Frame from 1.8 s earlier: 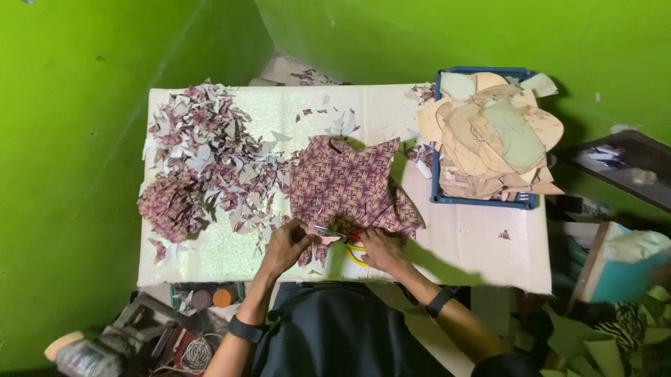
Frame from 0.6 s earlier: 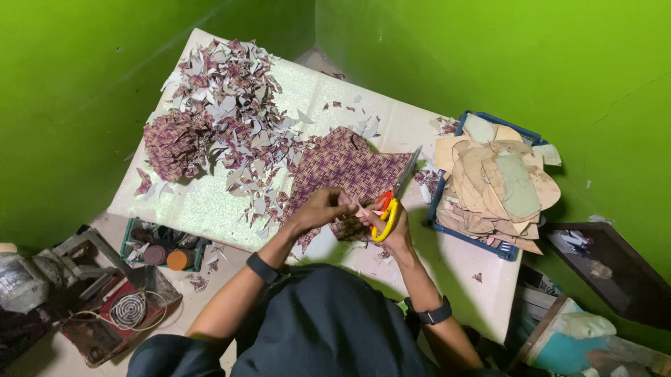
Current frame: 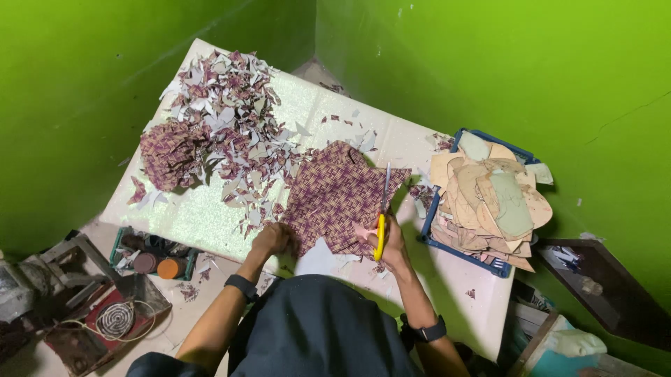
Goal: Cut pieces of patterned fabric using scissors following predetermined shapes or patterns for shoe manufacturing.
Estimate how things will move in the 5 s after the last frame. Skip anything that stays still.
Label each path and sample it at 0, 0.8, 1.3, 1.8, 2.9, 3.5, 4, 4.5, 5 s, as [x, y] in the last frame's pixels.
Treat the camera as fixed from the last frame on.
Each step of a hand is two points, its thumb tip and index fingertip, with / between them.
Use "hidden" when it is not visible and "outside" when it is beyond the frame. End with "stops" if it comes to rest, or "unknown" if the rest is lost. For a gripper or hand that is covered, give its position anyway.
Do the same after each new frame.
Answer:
red and yellow handled scissors: [383, 215] [370, 222] [396, 211] [368, 214] [384, 179] [372, 198] [355, 201] [382, 230] [528, 235]
purple patterned fabric sheet: [338, 199] [364, 190] [359, 203] [349, 200] [299, 187] [292, 203] [277, 183] [312, 211] [339, 151]
small pink pattern template: [363, 231] [359, 234] [378, 220] [349, 235] [348, 198] [345, 219] [326, 217] [349, 235] [470, 225]
left hand: [289, 235]/[283, 230] [336, 212]/[340, 207] [326, 216]/[323, 217] [327, 213]/[343, 200] [316, 95]/[312, 83] [274, 144]/[294, 148] [255, 109]/[285, 105] [280, 143]/[283, 143] [201, 12]/[195, 1]
right hand: [368, 236]/[374, 225] [355, 237]/[365, 226] [378, 217]/[391, 213] [356, 225]/[361, 212] [351, 199]/[369, 188] [345, 212]/[362, 199] [330, 206]/[347, 200] [349, 226]/[370, 221] [483, 214]/[521, 222]

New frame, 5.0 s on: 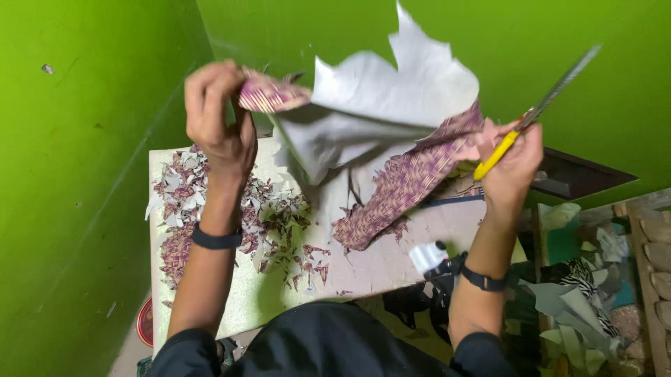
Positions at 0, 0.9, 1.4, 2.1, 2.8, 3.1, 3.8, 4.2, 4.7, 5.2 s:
red and yellow handled scissors: [517, 130] [368, 248] [362, 219] [357, 200] [388, 245] [391, 224] [387, 216] [398, 213] [370, 210] [353, 207]
purple patterned fabric sheet: [372, 141] [342, 195] [342, 195] [345, 184] [334, 195] [340, 193] [337, 191] [339, 188] [330, 188] [332, 185]
small pink pattern template: [477, 147] [373, 265] [356, 235] [372, 247] [391, 263] [387, 257] [379, 242] [374, 233] [349, 225] [334, 222]
left hand: [237, 85]/[237, 77] [318, 212]/[324, 225] [328, 240]/[316, 240] [322, 204]/[322, 211] [334, 223]/[340, 224] [327, 229]/[334, 216] [328, 214]/[334, 216] [342, 221]/[347, 214] [330, 228]/[342, 218] [318, 225]/[333, 215]
right hand: [481, 135]/[509, 124] [369, 261]/[367, 249] [357, 235]/[360, 220] [351, 216]/[356, 200] [382, 259]/[381, 239] [390, 238]/[391, 224] [391, 231]/[396, 209] [380, 222]/[391, 212] [359, 225]/[364, 219] [345, 222]/[351, 214]

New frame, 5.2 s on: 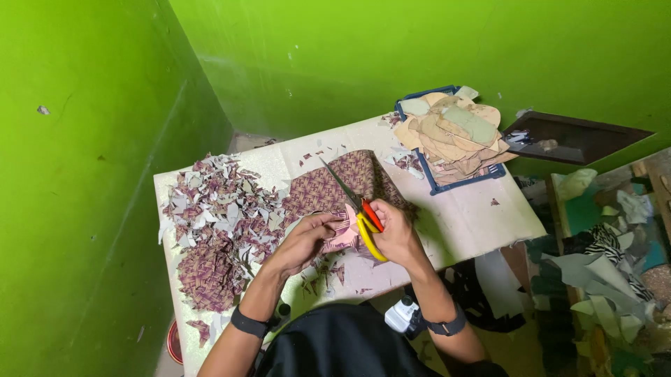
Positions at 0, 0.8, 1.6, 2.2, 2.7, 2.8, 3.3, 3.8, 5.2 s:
red and yellow handled scissors: [362, 212] [372, 206] [372, 193] [396, 185] stops
purple patterned fabric sheet: [338, 193] [343, 186] [350, 182] [343, 182] [346, 177] stops
small pink pattern template: [345, 229] [338, 205] [345, 193] [348, 198] stops
left hand: [330, 234]/[344, 222] [334, 215]/[331, 200] [345, 209]/[334, 199] [350, 211]/[342, 200] [351, 214]/[344, 205] [353, 214]/[343, 205] [344, 210]/[342, 205] [353, 214]/[345, 206] [352, 214]/[347, 205]
right hand: [356, 227]/[361, 219] [358, 219]/[367, 216] [367, 203]/[365, 203] [357, 198]/[380, 187] [358, 195]/[385, 182] [357, 194]/[383, 184] [361, 192]/[378, 184] [363, 190]/[380, 183] [362, 199]/[384, 191]

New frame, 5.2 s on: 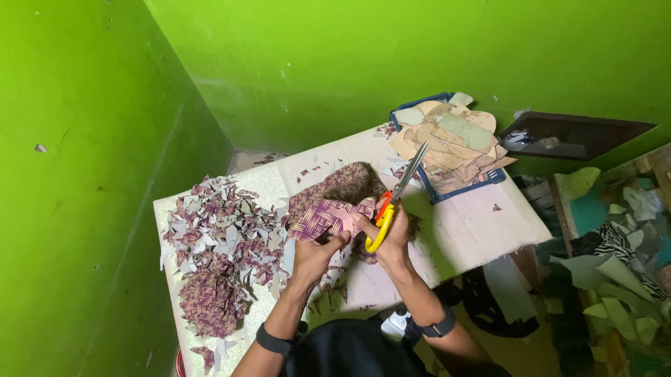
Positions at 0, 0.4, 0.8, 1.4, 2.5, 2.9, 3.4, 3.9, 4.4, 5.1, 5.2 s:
red and yellow handled scissors: [390, 205] [388, 206] [387, 258] [391, 246] [372, 253] [368, 255] [371, 254] [377, 257] [389, 270] [417, 263] [422, 262]
purple patterned fabric sheet: [339, 196] [339, 196] [349, 206] [345, 210] [358, 202] [353, 203] [351, 203] [349, 204] [351, 205] [360, 202] [362, 201]
small pink pattern template: [346, 219] [342, 214] [322, 199] [337, 214] [346, 212] [343, 210] [343, 212] [340, 210] [352, 226] [364, 224] [367, 224]
left hand: [346, 234]/[341, 226] [341, 229]/[334, 228] [328, 214]/[322, 217] [337, 227]/[327, 225] [348, 226]/[340, 230] [346, 223]/[341, 226] [345, 224]/[340, 232] [344, 224]/[331, 231] [354, 242]/[342, 244] [364, 244]/[346, 246] [367, 241]/[351, 240]
right hand: [356, 218]/[377, 209] [362, 213]/[376, 209] [386, 267]/[378, 272] [393, 243]/[380, 259] [375, 252]/[365, 269] [369, 257]/[361, 269] [372, 254]/[369, 273] [380, 262]/[379, 280] [394, 263]/[384, 282] [429, 267]/[418, 286] [432, 265]/[422, 282]

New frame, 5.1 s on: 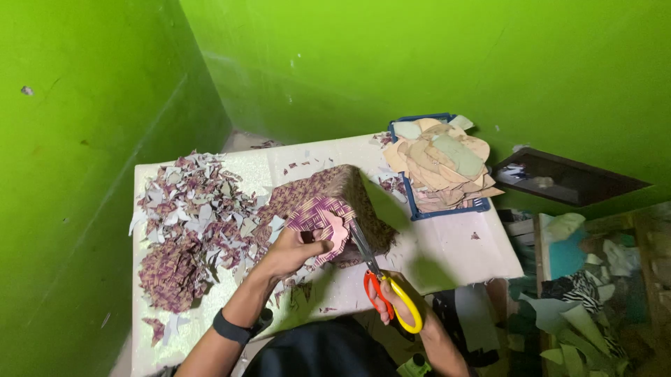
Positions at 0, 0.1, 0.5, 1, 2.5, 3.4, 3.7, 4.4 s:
red and yellow handled scissors: [377, 275] [382, 275] [402, 267] [398, 249] [404, 231] [400, 226] [397, 225] [389, 192]
purple patterned fabric sheet: [335, 203] [335, 203] [341, 206] [329, 202] [328, 203] [329, 203] [331, 203] [318, 222]
small pink pattern template: [334, 226] [337, 226] [362, 237] [363, 234] [363, 250] [370, 250] [371, 247] hidden
left hand: [330, 246]/[312, 244] [333, 244]/[318, 239] [360, 254]/[350, 246] [364, 249]/[356, 237] [347, 262]/[355, 250] [352, 258]/[348, 254] [356, 256]/[352, 252] [258, 241]/[257, 238]
right hand: [387, 281]/[374, 297] [390, 280]/[379, 294] [414, 274]/[400, 287] [415, 252]/[400, 264] [425, 229]/[409, 245] [431, 222]/[410, 235] [429, 212]/[388, 234] [406, 197]/[386, 215]

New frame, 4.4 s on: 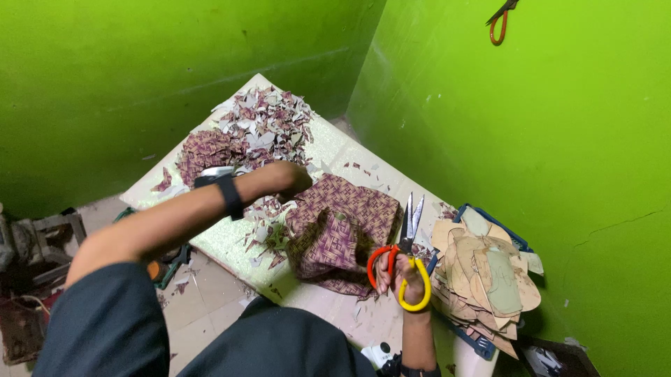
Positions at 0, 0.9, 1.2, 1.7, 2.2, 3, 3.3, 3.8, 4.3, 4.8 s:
red and yellow handled scissors: [405, 251] [326, 202] [300, 190] [261, 155] [243, 150] [254, 154] [260, 170] [313, 201] [364, 244] [392, 255]
small pink pattern template: hidden [282, 206] [259, 187] [215, 164] [202, 157] [225, 141] [239, 163] [283, 193] [328, 232] [347, 247]
small purple patterned fabric piece: hidden [271, 194] [247, 180] [204, 164] [190, 158] [220, 153] [230, 171] [272, 202] [329, 247] [357, 259]
left hand: [280, 194]/[282, 192] [268, 215]/[279, 164] [240, 193]/[256, 160] [209, 147]/[214, 152] [197, 127]/[202, 142] [210, 135]/[213, 134] [226, 150]/[233, 147] [264, 189]/[274, 182] [314, 240]/[331, 223] [338, 262]/[368, 244]
right hand: [413, 268]/[385, 268] [296, 207]/[310, 201] [272, 190]/[285, 183] [233, 161]/[247, 153] [217, 161]/[233, 149] [235, 158]/[251, 154] [246, 176]/[260, 166] [291, 213]/[311, 201] [346, 240]/[361, 239] [374, 250]/[389, 248]

